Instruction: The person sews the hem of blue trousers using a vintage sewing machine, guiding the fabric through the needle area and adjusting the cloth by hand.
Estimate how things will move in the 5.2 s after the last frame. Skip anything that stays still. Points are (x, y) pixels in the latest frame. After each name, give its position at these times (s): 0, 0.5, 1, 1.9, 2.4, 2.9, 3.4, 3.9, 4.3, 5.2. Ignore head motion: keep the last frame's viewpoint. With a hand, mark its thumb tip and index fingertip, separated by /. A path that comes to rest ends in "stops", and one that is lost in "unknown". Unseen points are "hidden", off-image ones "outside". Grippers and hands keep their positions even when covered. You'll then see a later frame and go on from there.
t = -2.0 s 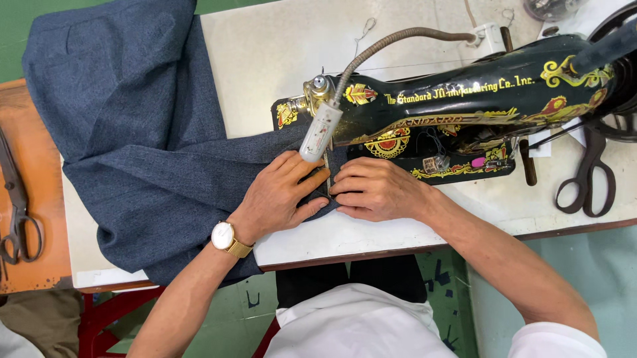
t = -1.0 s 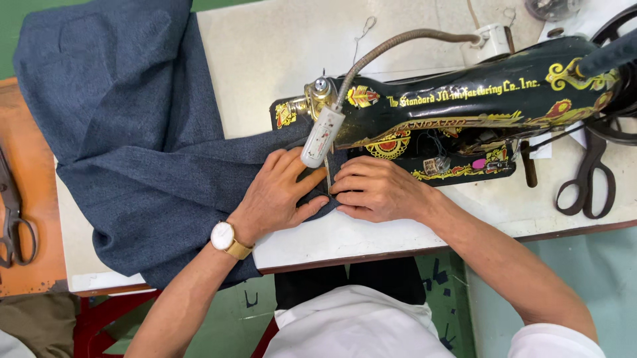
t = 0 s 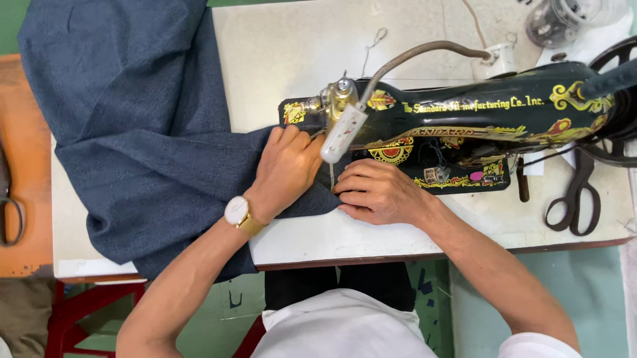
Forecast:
blue trousers: (156, 136) (156, 132) (164, 132) (160, 132) (161, 130) (161, 131) (156, 134) (163, 143) (171, 140) (166, 138)
left hand: (321, 148)/(322, 140) (273, 134)/(269, 131) (333, 198)/(331, 176) (329, 196)/(329, 175) (328, 193)/(330, 172) (328, 189)/(329, 168) (319, 184)/(316, 174) (347, 225)/(331, 231) (343, 224)/(332, 185) (339, 211)/(330, 180)

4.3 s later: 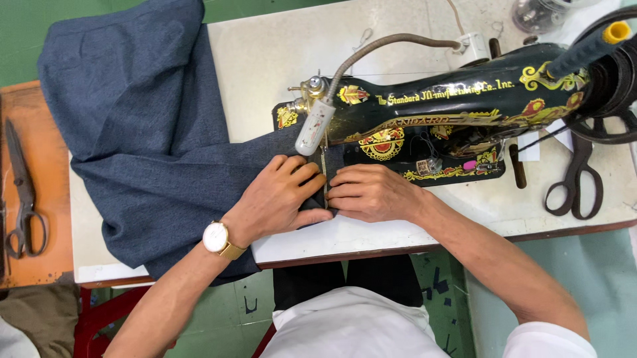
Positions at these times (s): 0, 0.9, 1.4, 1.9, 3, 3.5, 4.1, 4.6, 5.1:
left hand: (335, 219)/(323, 183) (332, 207)/(322, 178) (331, 205)/(322, 177) (328, 195)/(321, 174) (304, 203)/(297, 182) (346, 235)/(325, 233) (339, 220)/(329, 181) (335, 212)/(328, 178) (333, 210)/(323, 179)

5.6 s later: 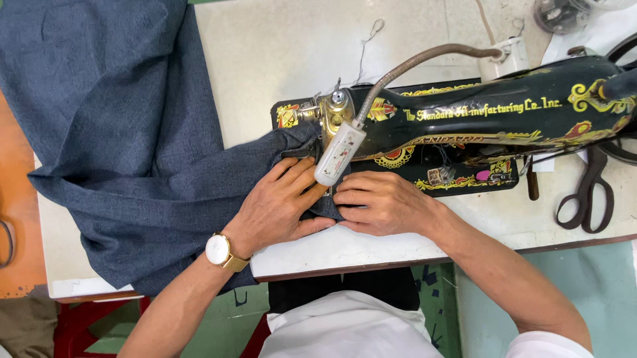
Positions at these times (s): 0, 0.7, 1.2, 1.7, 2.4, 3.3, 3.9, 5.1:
blue trousers: (143, 158) (140, 155) (138, 155) (140, 155) (153, 171) (158, 172) (151, 165) (145, 160)
left hand: (337, 218)/(327, 185) (335, 211)/(324, 183) (333, 206)/(323, 180) (333, 203)/(323, 177) (317, 227)/(314, 222) (341, 234)/(333, 191) (338, 226)/(333, 188) (338, 219)/(331, 183)

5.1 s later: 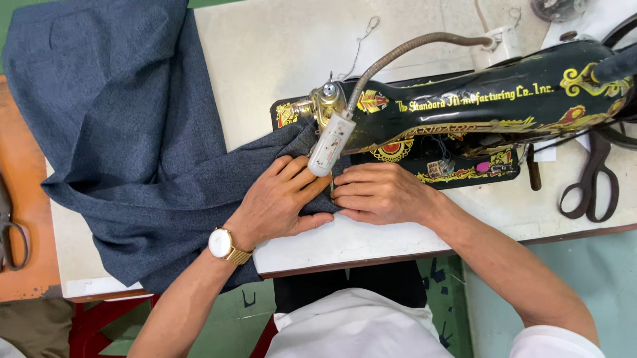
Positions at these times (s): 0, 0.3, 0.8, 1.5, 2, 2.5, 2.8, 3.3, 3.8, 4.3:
blue trousers: (149, 162) (148, 163) (148, 164) (146, 164) (144, 165) (150, 171) (158, 180) (159, 175) (156, 165) (150, 167)
left hand: (337, 215)/(330, 180) (336, 213)/(327, 181) (334, 208)/(324, 179) (332, 204)/(325, 175) (331, 200)/(324, 171) (321, 210)/(312, 196) (344, 236)/(336, 236) (347, 238)/(332, 202) (341, 222)/(332, 185) (337, 215)/(330, 183)

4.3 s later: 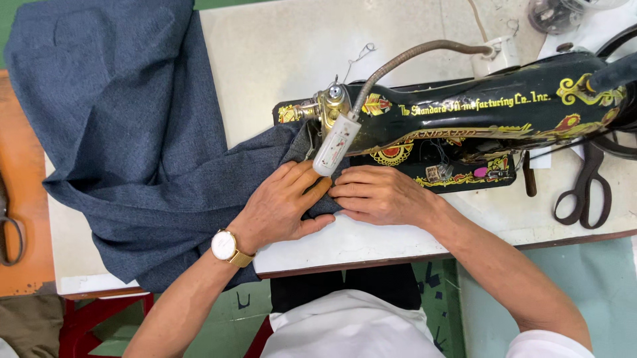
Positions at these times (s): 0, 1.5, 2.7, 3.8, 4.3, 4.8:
blue trousers: (151, 162) (145, 165) (154, 176) (160, 175) (161, 165) (153, 164)
left hand: (335, 214)/(330, 183) (335, 200)/(327, 173) (322, 224)/(320, 223) (335, 231)/(316, 213) (337, 224)/(332, 186) (332, 217)/(327, 189)
right hand: (337, 209)/(341, 203) (340, 197)/(343, 194) (342, 202)/(342, 197) (347, 202)/(346, 202) (346, 200)/(347, 199) (346, 197)/(345, 197)

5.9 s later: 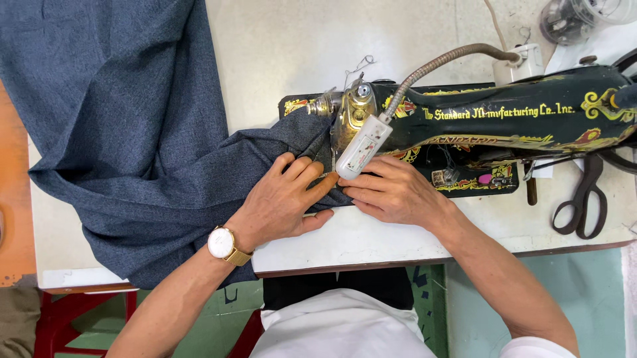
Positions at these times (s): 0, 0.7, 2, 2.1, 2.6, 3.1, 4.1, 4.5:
blue trousers: (144, 155) (146, 155) (149, 152) (150, 153) (150, 153) (151, 152) (155, 153) (174, 159)
left hand: (335, 210)/(334, 179) (335, 209)/(333, 177) (334, 210)/(335, 184) (334, 210)/(335, 184) (334, 208)/(334, 181) (333, 208)/(331, 180) (333, 203)/(332, 173) (303, 174)/(291, 177)
right hand: (351, 195)/(350, 194) (349, 193)/(349, 190) (350, 190)/(347, 182) (349, 190)/(347, 182) (349, 189)/(347, 178) (350, 189)/(346, 175) (351, 187)/(346, 172) (352, 184)/(346, 169)

